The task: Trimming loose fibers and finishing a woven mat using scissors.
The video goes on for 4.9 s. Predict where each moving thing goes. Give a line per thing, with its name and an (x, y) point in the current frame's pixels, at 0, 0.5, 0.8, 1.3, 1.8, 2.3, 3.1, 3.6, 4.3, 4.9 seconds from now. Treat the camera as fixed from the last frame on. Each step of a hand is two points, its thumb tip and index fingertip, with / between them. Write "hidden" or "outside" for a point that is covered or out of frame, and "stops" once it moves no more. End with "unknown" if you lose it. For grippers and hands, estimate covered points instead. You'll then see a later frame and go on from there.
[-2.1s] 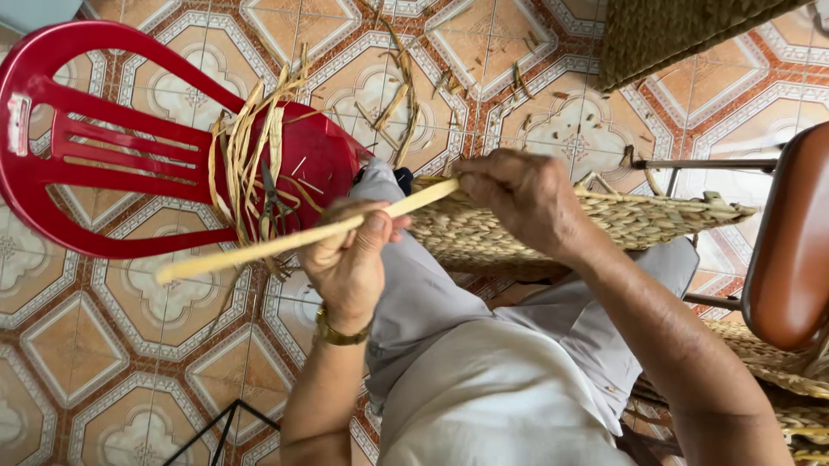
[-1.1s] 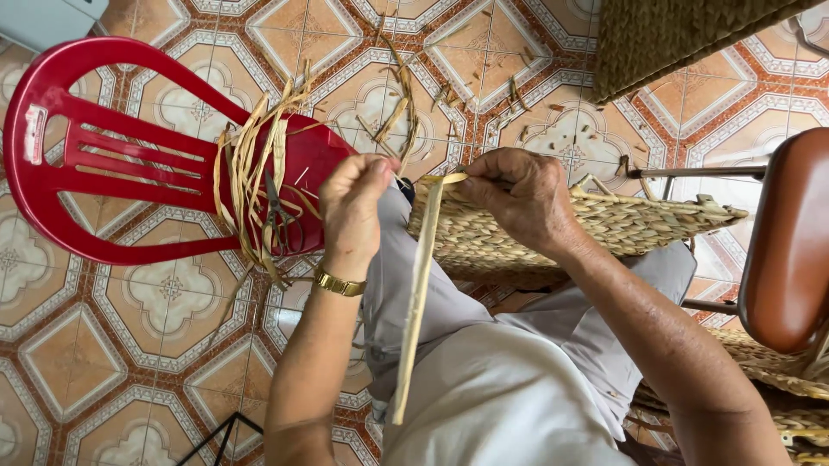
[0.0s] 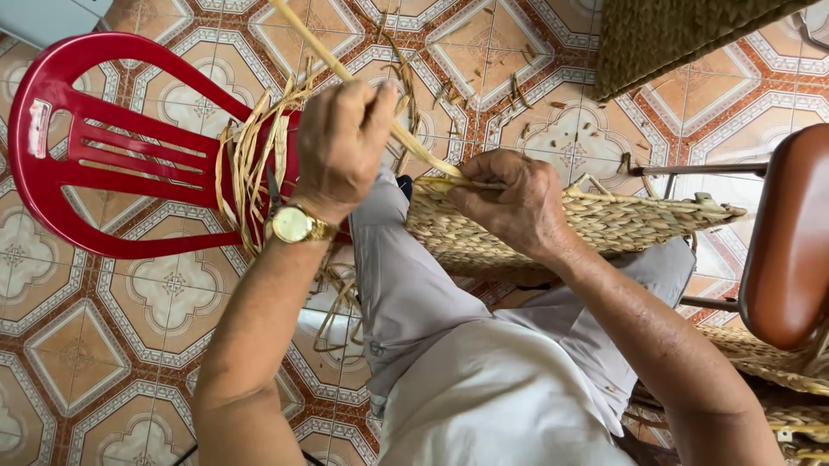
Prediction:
flat dried fiber strand: (363, 93) (434, 121) (463, 120) (448, 112) (448, 113) (464, 123) (436, 160) (455, 244) (452, 222) (454, 251)
left hand: (390, 105)/(386, 82) (409, 102)/(411, 96) (448, 118)/(445, 119) (438, 113)/(439, 113) (438, 114)/(438, 115) (451, 128)/(446, 129) (435, 195)/(441, 190) (471, 322)/(470, 323) (460, 239)/(466, 236) (453, 258)/(462, 267)
right hand: (455, 197)/(471, 178) (449, 188)/(471, 174) (452, 191)/(454, 173) (453, 185)/(454, 166) (453, 186)/(454, 168) (453, 185)/(448, 164) (469, 210)/(463, 180) (468, 191)/(465, 175) (470, 202)/(476, 185) (465, 200)/(467, 194)

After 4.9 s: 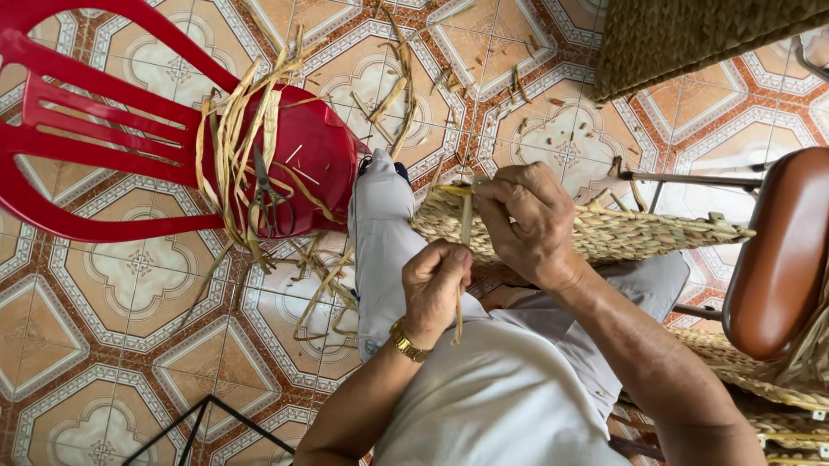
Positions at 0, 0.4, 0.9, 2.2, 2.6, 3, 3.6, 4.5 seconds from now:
flat dried fiber strand: (464, 246) (456, 268) (431, 87) (460, 111) (450, 108) (458, 111) (454, 125) (405, 69)
left hand: (461, 253)/(469, 263) (456, 265)/(467, 270) (354, 250)/(379, 187) (448, 97)/(452, 97) (439, 94)/(441, 105) (449, 111)/(449, 118) (456, 185)/(458, 181) (431, 152)/(453, 138)
right hand: (481, 195)/(485, 188) (483, 195)/(500, 174) (470, 190)/(479, 176) (454, 192)/(463, 171) (455, 192)/(468, 171) (454, 194)/(471, 151) (469, 180)/(472, 167) (449, 190)/(454, 176)

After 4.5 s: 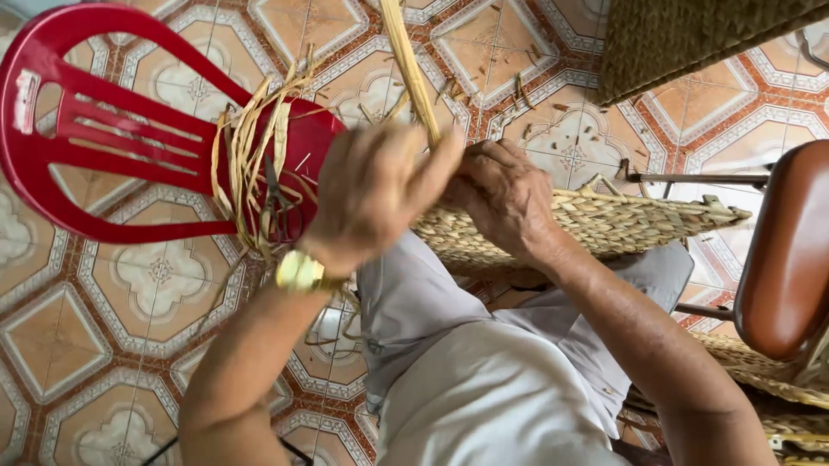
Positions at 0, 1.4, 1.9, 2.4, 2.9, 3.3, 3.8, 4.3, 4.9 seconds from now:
flat dried fiber strand: (409, 71) (454, 144) (438, 227) (363, 111) (405, 126) (415, 122) (428, 138) stops
left hand: (434, 147)/(453, 132) (418, 159)/(407, 125) (423, 306)/(423, 306) (280, 132)/(277, 133) (389, 101)/(395, 88) (407, 102)/(410, 105) (432, 124)/(435, 124) (433, 121)/(440, 127) (439, 123)/(442, 129)
right hand: (452, 186)/(457, 172) (466, 193)/(462, 172) (461, 166)/(469, 160) (446, 174)/(454, 167) (452, 189)/(467, 175) (452, 190)/(466, 176) (452, 196)/(461, 157) (456, 197)/(467, 174) (459, 189)/(465, 177)

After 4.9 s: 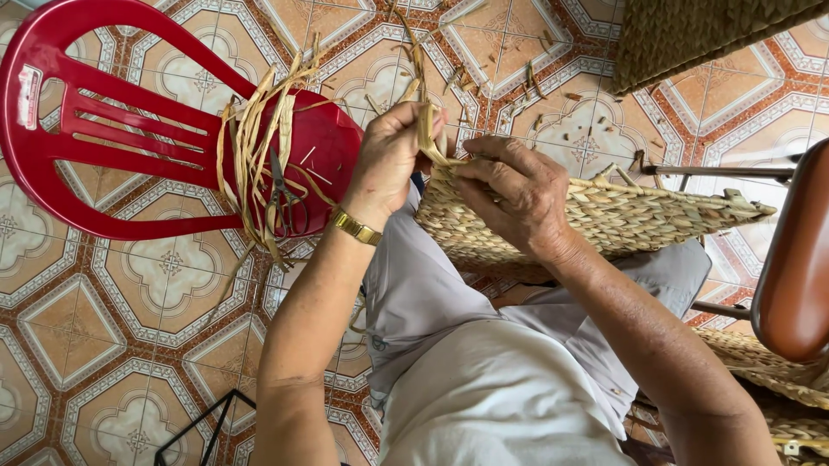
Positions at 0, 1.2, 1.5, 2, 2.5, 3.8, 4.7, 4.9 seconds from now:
woven straw mat: (583, 221) (592, 224) (594, 227) (612, 223) (607, 221) (541, 224) (576, 224) (575, 226)
flat dried fiber strand: (426, 129) (486, 226) (482, 235) (508, 226) (508, 226) (543, 156) (550, 106) (541, 104)
metal scissors: (278, 189) (278, 189) (278, 189) (278, 189) (278, 189) (278, 189) (258, 221) (319, 226)
left hand: (439, 114)/(442, 120) (452, 172)/(461, 162) (455, 188)/(460, 190) (479, 199)/(483, 182) (453, 202)/(456, 169) (324, 198)/(322, 194) (277, 233)/(262, 230) (324, 245)/(299, 223)
right hand: (460, 182)/(466, 171) (513, 283)/(518, 280) (514, 282)/(517, 284) (497, 204)/(502, 184) (505, 202)/(506, 176) (511, 155)/(512, 162) (505, 138)/(505, 139) (503, 132)/(497, 134)

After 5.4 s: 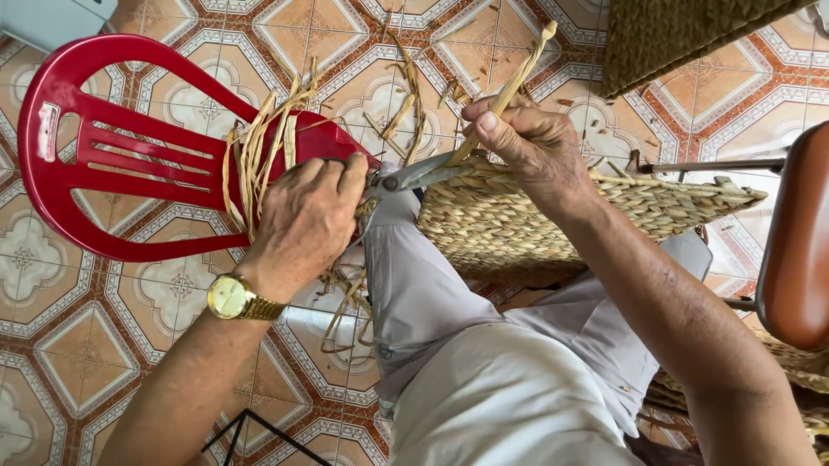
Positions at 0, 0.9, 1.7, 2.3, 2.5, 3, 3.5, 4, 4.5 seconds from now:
woven straw mat: (563, 220) (564, 218) (581, 220) (580, 220) (579, 222) (573, 220) (580, 217) stops
flat dried fiber strand: (505, 96) (502, 168) (501, 237) (492, 234) (491, 235) (646, 216) outside stops
metal scissors: (386, 185) (286, 216) stops
left hand: (350, 195)/(356, 155) (304, 224)/(281, 221) (460, 181)/(459, 165) (460, 186)/(455, 161) (459, 181)/(458, 167) (441, 177)/(451, 171) (494, 188)/(502, 154) (501, 169)/(507, 151) (539, 192)/(545, 138)
right hand: (481, 125)/(466, 131) (472, 228)/(473, 141) (478, 201)/(505, 178) (469, 199)/(499, 187) (470, 198)/(496, 186) (498, 192)/(501, 164) (667, 217)/(736, 140) (524, 182)/(545, 168) (526, 184)/(537, 172)

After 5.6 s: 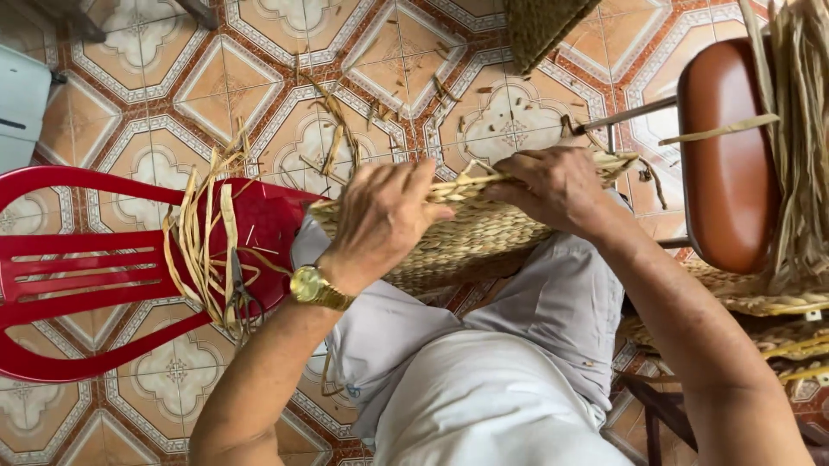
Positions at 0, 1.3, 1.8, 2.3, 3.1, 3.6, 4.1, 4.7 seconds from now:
woven straw mat: (469, 230) (472, 220) (479, 221) (457, 221) (468, 154) (450, 178) (456, 210) (464, 224)
metal scissors: (238, 290) (238, 290) (238, 290) (238, 290) (238, 290) (238, 290) (238, 290) (232, 272)
left hand: (454, 208)/(433, 166) (466, 185)/(458, 184) (466, 179)/(464, 176) (407, 175)/(392, 135) (278, 133)/(299, 121) (224, 233)/(246, 223) (338, 284)/(351, 284) (243, 292)/(239, 291)
right hand: (490, 194)/(503, 176) (552, 187)/(559, 139) (539, 175)/(540, 158) (527, 159)/(528, 160) (672, 100)/(645, 131) unknown

